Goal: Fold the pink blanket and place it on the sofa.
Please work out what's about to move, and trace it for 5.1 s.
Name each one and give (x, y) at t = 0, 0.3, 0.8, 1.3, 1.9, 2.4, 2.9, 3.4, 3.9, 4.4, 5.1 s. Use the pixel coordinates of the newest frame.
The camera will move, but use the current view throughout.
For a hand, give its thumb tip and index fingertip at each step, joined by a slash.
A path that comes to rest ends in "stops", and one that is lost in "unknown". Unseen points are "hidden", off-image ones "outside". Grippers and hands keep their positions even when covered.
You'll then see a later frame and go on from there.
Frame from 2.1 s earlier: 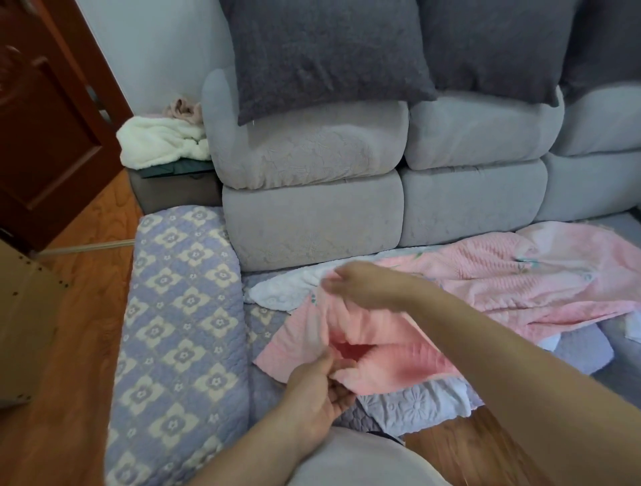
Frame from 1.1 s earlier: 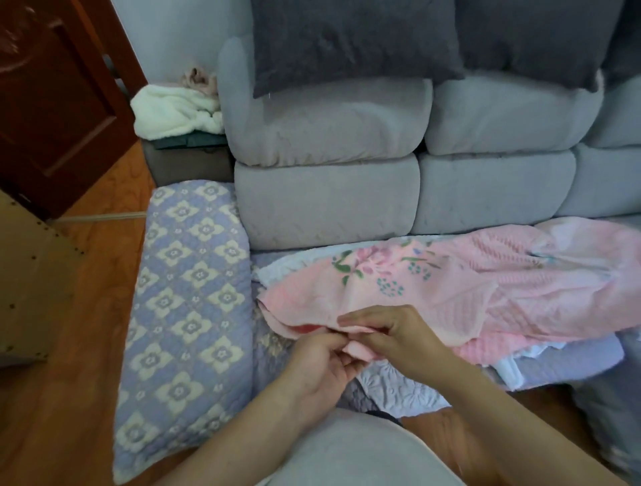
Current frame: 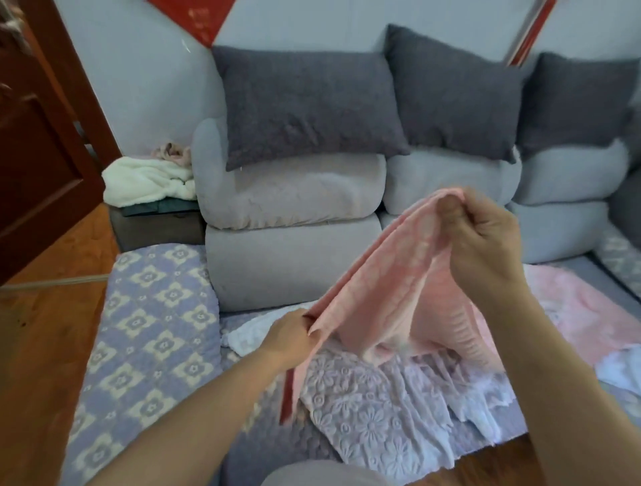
pink floral blanket: (431, 296) (423, 267) (407, 296) (378, 332) (411, 326) (415, 332) (421, 322) (462, 327) (475, 311) (492, 310) (566, 310)
left hand: (321, 329)/(317, 327) (288, 231)/(292, 233) (226, 324)/(232, 340) (255, 421)/(261, 425) (247, 373)/(244, 361) (250, 377)/(264, 371) (210, 388)/(224, 381) (248, 351)/(258, 337) (278, 357)/(276, 339) (250, 313)/(255, 313) (490, 329)/(465, 339)
right hand: (443, 200)/(431, 221) (528, 142)/(507, 174) (286, 300)/(284, 311) (254, 448)/(252, 448) (362, 398)/(359, 390) (394, 413)/(385, 398) (414, 348)/(416, 351) (419, 385)/(420, 386) (453, 329)/(445, 328) (450, 328)/(460, 340) (503, 352)/(494, 343)

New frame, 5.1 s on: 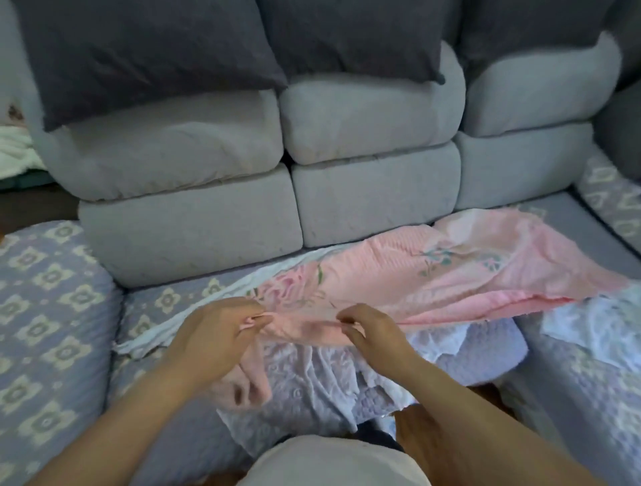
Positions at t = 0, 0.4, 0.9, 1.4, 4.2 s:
pink floral blanket: (411, 276) (425, 257) (431, 255) (445, 245) (441, 276)
left hand: (269, 314)/(261, 323) (253, 292)/(244, 295) (242, 292)/(238, 301) (242, 271)/(247, 289) (419, 335)/(409, 342)
right hand: (345, 328)/(339, 318) (440, 302)/(427, 292) (439, 308)/(439, 306) (476, 271)/(470, 276) (521, 326)/(520, 331)

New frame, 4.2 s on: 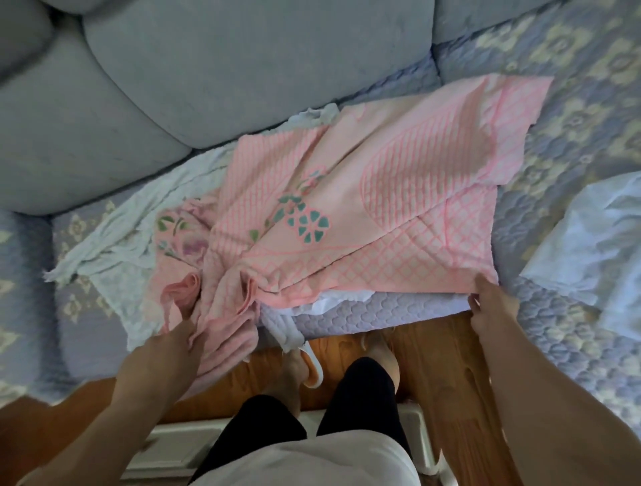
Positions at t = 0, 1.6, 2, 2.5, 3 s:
pink floral blanket: (325, 210) (236, 275) (57, 267) (6, 316) (14, 298)
left hand: (208, 334)/(195, 340) (94, 318)/(87, 343) (125, 390)/(136, 363) (39, 367)/(84, 395) (114, 392)/(106, 391)
right hand: (477, 278)/(479, 281) (558, 273)/(558, 294) (82, 329)/(93, 347) (38, 366)/(23, 365) outside/(41, 349)

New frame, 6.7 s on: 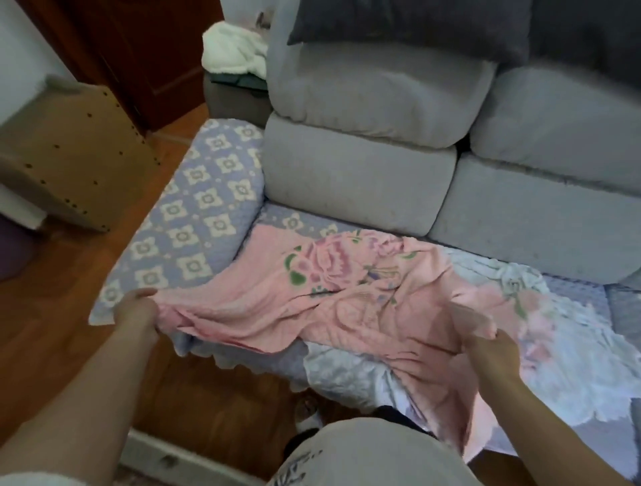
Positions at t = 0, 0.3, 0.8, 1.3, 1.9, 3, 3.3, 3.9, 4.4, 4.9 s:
pink floral blanket: (376, 306) (363, 288) (289, 271) (217, 260) (197, 256) (194, 253) (198, 255) (199, 256) (196, 259) (202, 261)
left hand: (151, 304)/(158, 291) (152, 183)/(148, 161) (64, 248)/(66, 222) (116, 279)/(106, 259) (114, 273)/(119, 264) (117, 269)/(125, 262) (127, 270)/(134, 263) (119, 289)/(128, 279) (116, 285)/(124, 277) (131, 276)/(136, 283)
right hand: (468, 338)/(476, 337) (451, 298)/(455, 305) (387, 290)/(398, 300) (278, 216)/(283, 217) (124, 269)/(121, 270) (119, 270)/(124, 271) (131, 269)/(134, 273) (121, 286)/(115, 287) (126, 286)/(116, 283) (126, 291)/(119, 290)

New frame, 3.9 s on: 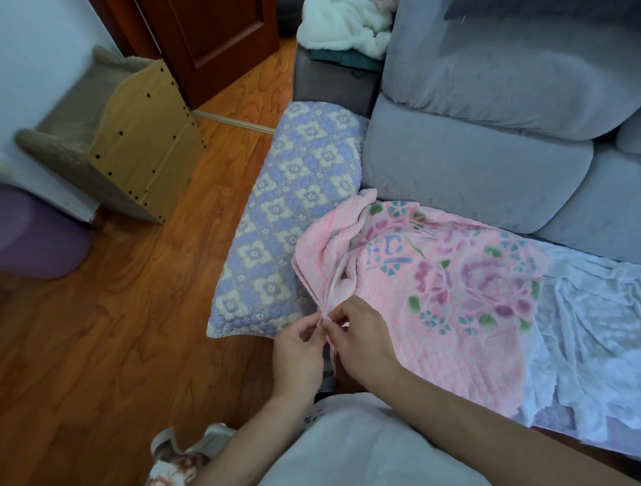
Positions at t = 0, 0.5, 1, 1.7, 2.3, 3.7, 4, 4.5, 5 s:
pink floral blanket: (426, 291) (426, 295) (428, 296) (440, 297) outside outside outside outside outside
left hand: (324, 325)/(331, 312) (322, 321)/(330, 312) (335, 310)/(333, 316) (365, 318)/(365, 324) outside outside outside unknown
right hand: (328, 322)/(330, 325) (332, 321)/(331, 322) (339, 329)/(326, 326) (352, 353)/(357, 311) outside unknown

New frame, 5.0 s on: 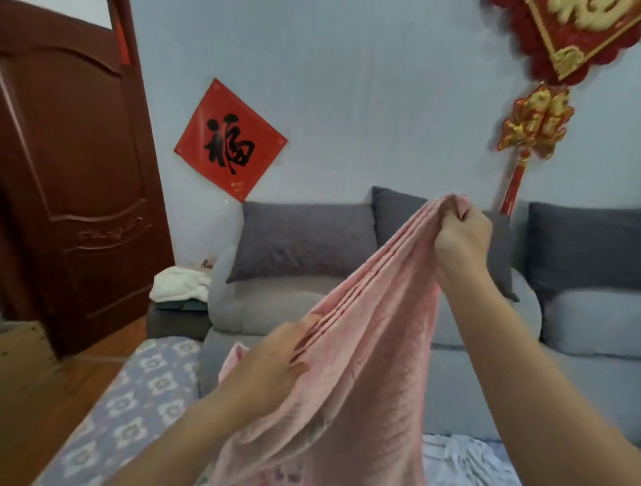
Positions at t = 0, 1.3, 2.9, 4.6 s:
pink floral blanket: (361, 386) (351, 421) (337, 416) outside
left hand: (312, 356)/(327, 315) (326, 388)/(340, 406) (278, 392)/(278, 356) outside
right hand: (449, 200)/(434, 202) (383, 246)/(374, 268) (474, 230)/(460, 231) (467, 333)/(451, 331)

